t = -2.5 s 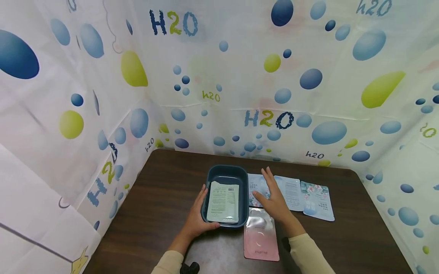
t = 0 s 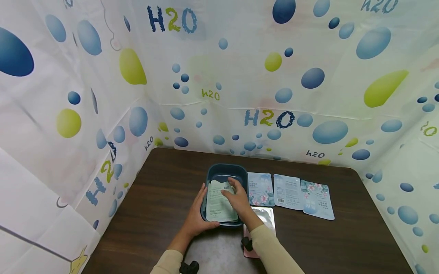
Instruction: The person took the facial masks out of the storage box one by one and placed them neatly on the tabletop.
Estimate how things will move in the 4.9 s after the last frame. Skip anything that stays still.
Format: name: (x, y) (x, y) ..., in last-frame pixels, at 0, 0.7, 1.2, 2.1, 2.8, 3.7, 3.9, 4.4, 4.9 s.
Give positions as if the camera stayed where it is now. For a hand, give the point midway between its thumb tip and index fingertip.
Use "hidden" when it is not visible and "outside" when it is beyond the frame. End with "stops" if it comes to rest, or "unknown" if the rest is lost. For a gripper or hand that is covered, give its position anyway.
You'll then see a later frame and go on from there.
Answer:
mint green facial mask packet: (222, 201) (219, 202) (219, 201) (224, 192) (246, 179) (289, 197) (298, 209) (298, 231) (294, 235)
right hand: (220, 183) (216, 186) (216, 186) (223, 177) (249, 165) (291, 183) (297, 194) (298, 221) (292, 226)

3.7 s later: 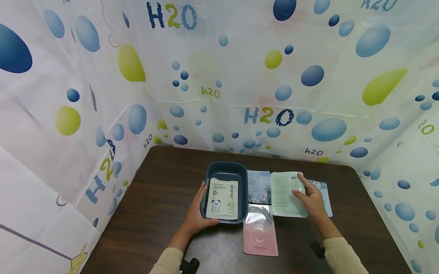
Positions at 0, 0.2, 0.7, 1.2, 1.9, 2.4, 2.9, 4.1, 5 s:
mint green facial mask packet: (288, 194) (297, 206) (297, 228) (293, 232) stops
right hand: (290, 180) (296, 192) (297, 218) (291, 223) (291, 223) (289, 206) (264, 182) (226, 173) (224, 177)

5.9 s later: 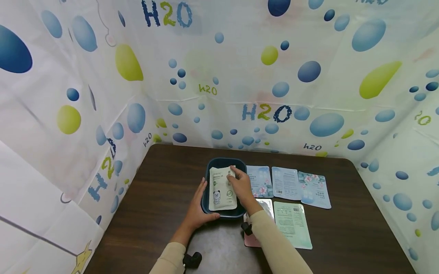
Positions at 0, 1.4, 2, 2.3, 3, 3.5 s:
cream facial mask packet with cartoon bear: (223, 188) (300, 180) (332, 217) (331, 227) (325, 229) hidden
right hand: (224, 170) (305, 159) (329, 196) (327, 210) (319, 214) unknown

